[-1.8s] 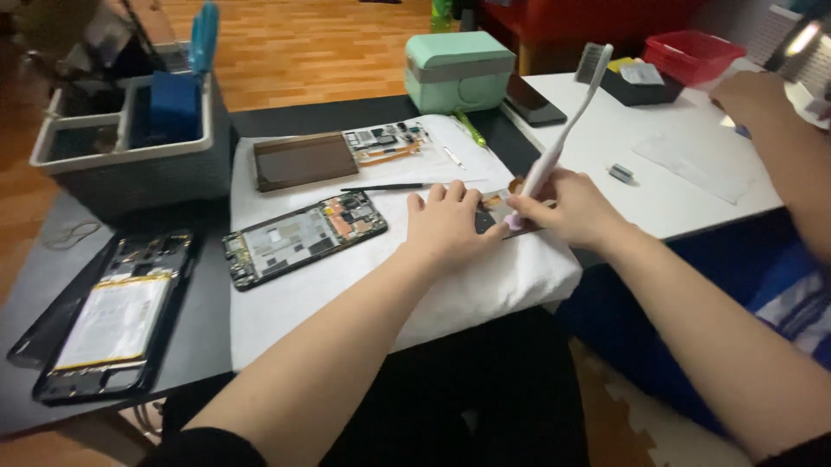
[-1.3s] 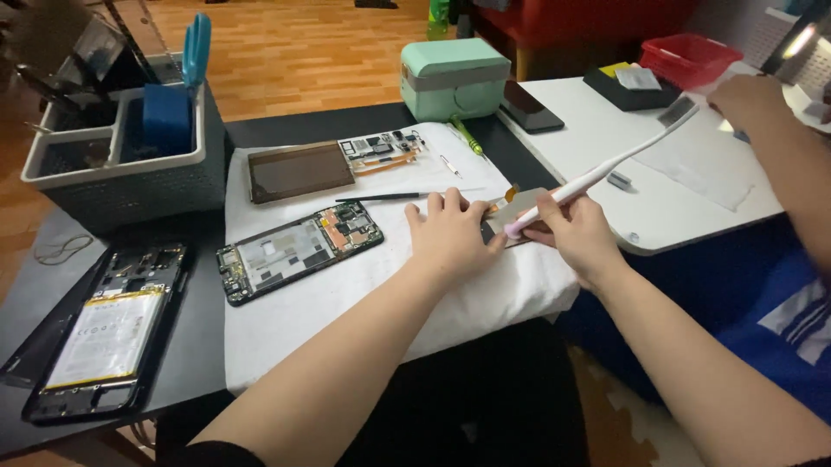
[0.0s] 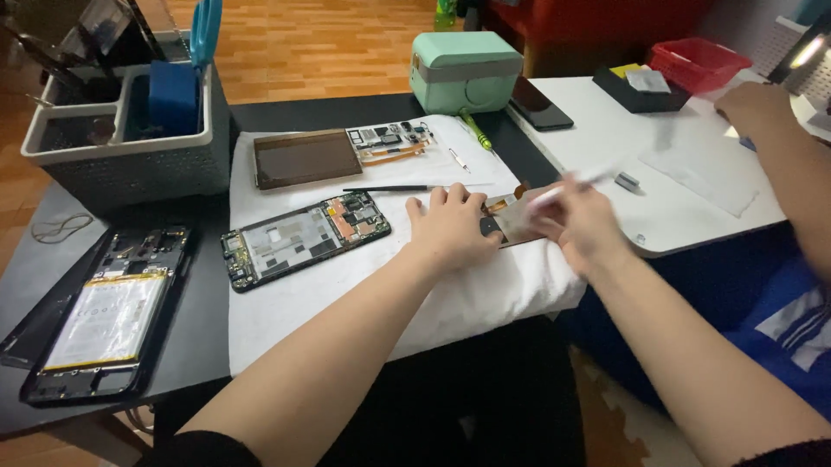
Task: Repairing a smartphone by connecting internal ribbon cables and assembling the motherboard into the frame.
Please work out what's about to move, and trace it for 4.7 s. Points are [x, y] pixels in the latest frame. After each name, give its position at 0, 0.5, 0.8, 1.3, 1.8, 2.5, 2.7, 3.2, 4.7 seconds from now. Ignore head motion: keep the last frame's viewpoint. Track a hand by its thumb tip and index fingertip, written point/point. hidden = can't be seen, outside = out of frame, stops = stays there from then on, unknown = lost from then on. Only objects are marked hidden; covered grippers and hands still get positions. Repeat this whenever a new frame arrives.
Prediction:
white and pink toothbrush: [587, 179] [536, 147] [582, 156] [595, 141] [600, 158] [585, 154] [612, 170] [589, 153] [639, 167]
phone display panel with flex cable: [506, 218] [494, 222] [503, 220] [505, 219] [510, 217] [518, 214] [516, 214] [514, 215] [528, 214]
left hand: [498, 236]/[482, 198] [497, 235]/[482, 199] [498, 234]/[482, 198] [499, 233]/[481, 197] [506, 232]/[483, 202] [521, 228]/[485, 206] [520, 233]/[486, 212] [520, 231]/[485, 210] [526, 231]/[508, 199]
right hand: [552, 179]/[543, 191] [490, 197]/[511, 203] [526, 181]/[527, 185] [532, 187]/[545, 190] [545, 187]/[539, 199] [533, 202]/[547, 203] [575, 180]/[566, 187] [530, 202]/[546, 200] [602, 184]/[599, 188]

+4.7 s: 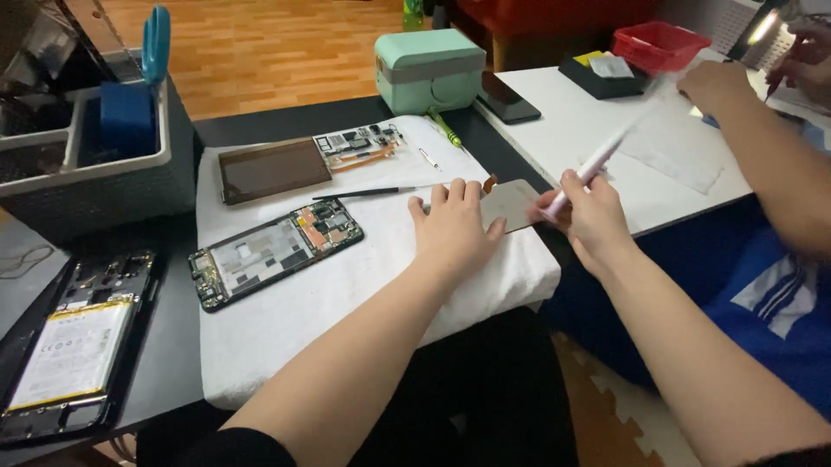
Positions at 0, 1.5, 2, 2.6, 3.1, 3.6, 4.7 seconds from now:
white and pink toothbrush: [604, 153] [547, 242] [529, 243] [535, 227] [520, 224] [512, 225] [521, 243]
phone display panel with flex cable: [500, 208] [485, 216] stops
left hand: [499, 224]/[479, 195] [444, 219]/[440, 194] stops
right hand: [569, 172]/[567, 176] [594, 289]/[575, 258] [573, 285]/[553, 259] [577, 265]/[566, 243] [550, 256]/[541, 230] [546, 256]/[537, 230] [559, 291]/[542, 265]

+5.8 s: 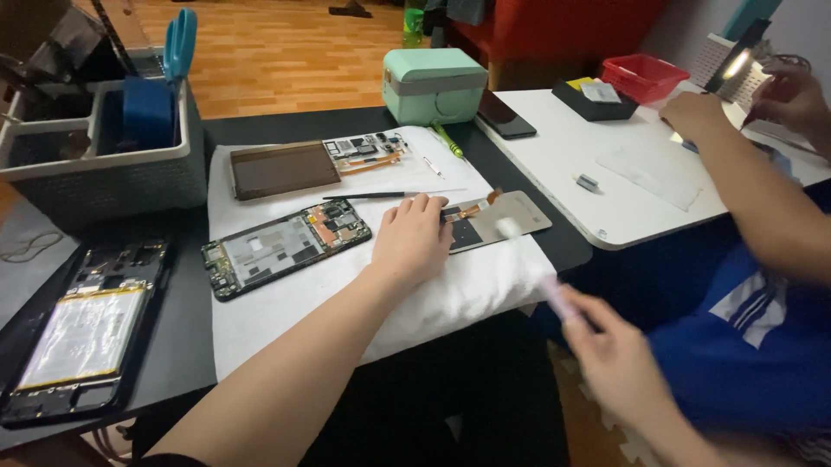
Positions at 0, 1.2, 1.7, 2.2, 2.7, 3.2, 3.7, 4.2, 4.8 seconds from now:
white and pink toothbrush: [541, 272] [475, 258] [465, 250] [472, 256] [492, 266] [540, 270] [571, 263] [518, 266] [518, 243]
left hand: [448, 223]/[446, 202] [422, 231]/[439, 202] [453, 248]/[436, 177] [454, 248]/[438, 180] [432, 232]/[443, 186] [442, 216]/[443, 193] [442, 225]/[441, 192] stops
right hand: [571, 323]/[559, 293] [513, 304]/[497, 281] [499, 289]/[486, 267] [499, 294]/[484, 269] [525, 312]/[509, 283] [573, 316]/[561, 291] [607, 302]/[597, 281] [554, 310]/[541, 285] [552, 282]/[548, 258]

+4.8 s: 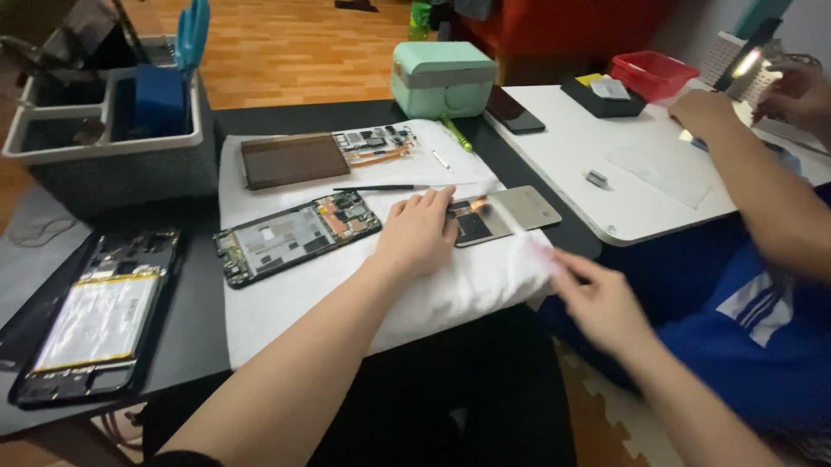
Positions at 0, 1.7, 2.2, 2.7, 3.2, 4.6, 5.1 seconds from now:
white and pink toothbrush: [526, 237] [600, 121] [591, 117] [569, 141] stops
phone display panel with flex cable: [495, 217] [361, 202] [314, 211] [182, 255] [107, 298] [196, 254] [276, 243]
black phone frame with circuit boards: [297, 237] [297, 237] [297, 237] [297, 237] [311, 227] [292, 238] [286, 244]
left hand: [451, 222]/[450, 192] [313, 192]/[311, 192] [250, 211]/[255, 206] [91, 265]/[100, 251] outside/[17, 290] [193, 225]/[216, 225] [214, 212]/[238, 220]
right hand: [559, 278]/[554, 254] [598, 108]/[605, 103] [583, 118]/[595, 116] [331, 256]/[305, 195] [332, 261]/[295, 195] [328, 279]/[297, 195] [321, 285]/[299, 202]

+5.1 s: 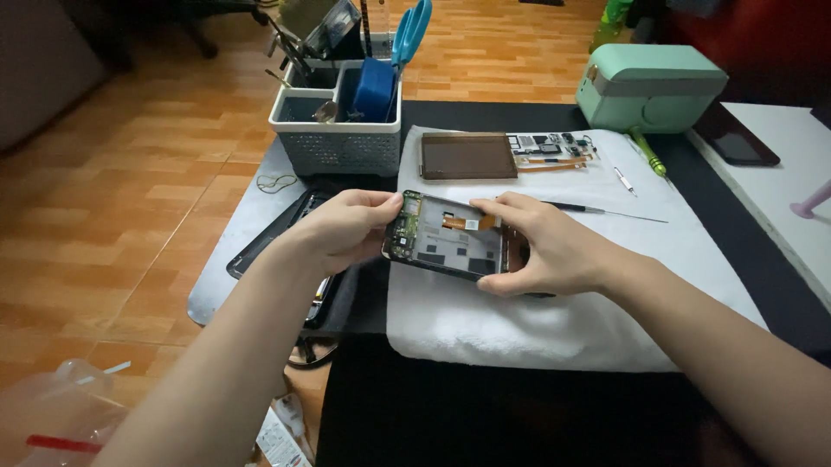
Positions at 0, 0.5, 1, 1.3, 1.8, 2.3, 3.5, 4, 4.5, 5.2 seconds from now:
black phone frame with circuit boards: [457, 240] [463, 237] [489, 256] [500, 280] [518, 308] [524, 302] [523, 298] [521, 299] [518, 299] [520, 289]
left hand: [408, 198]/[420, 208] [412, 207]/[416, 210] [501, 247]/[454, 212] [508, 306]/[470, 221] [518, 295]/[479, 234] [517, 296]/[485, 239] [514, 292]/[491, 232] [516, 295]/[501, 250] [515, 295]/[511, 252] [513, 282]/[497, 251]
right hand: [480, 287]/[475, 202] [490, 287]/[480, 205] [525, 295]/[506, 235] [526, 305]/[516, 239] [526, 232]/[538, 230] [519, 221]/[535, 248] [527, 250]/[535, 246] [531, 249]/[535, 255] [536, 249]/[537, 263] [524, 242]/[536, 245]

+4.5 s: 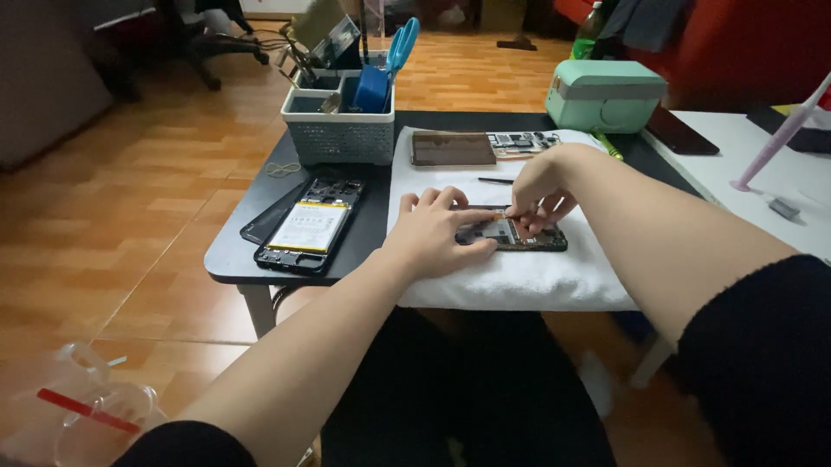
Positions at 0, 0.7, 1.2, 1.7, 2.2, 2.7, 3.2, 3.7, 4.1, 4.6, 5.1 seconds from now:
orange ribbon cable: [519, 157] [519, 157] [519, 157] [519, 157] [519, 157] [519, 157] [519, 157] [519, 157] [524, 155] [531, 123] [466, 216]
left hand: [496, 245]/[492, 216] [494, 238]/[480, 219] [484, 230]/[480, 214] [482, 223]/[477, 210] [466, 216]/[477, 206] [464, 222]/[463, 224] [478, 234]/[489, 216] [441, 201]/[448, 186] [436, 200]/[441, 186] [419, 197]/[431, 187] [419, 201]/[431, 190]
right hand: [515, 217]/[516, 231] [504, 214]/[515, 218] [504, 214]/[514, 217] [505, 215]/[514, 216] [504, 214]/[515, 218] [507, 213]/[514, 216] [505, 212]/[514, 213] [544, 157]/[570, 157] [589, 134]/[586, 164] [562, 129]/[567, 123] [495, 224]/[497, 210]

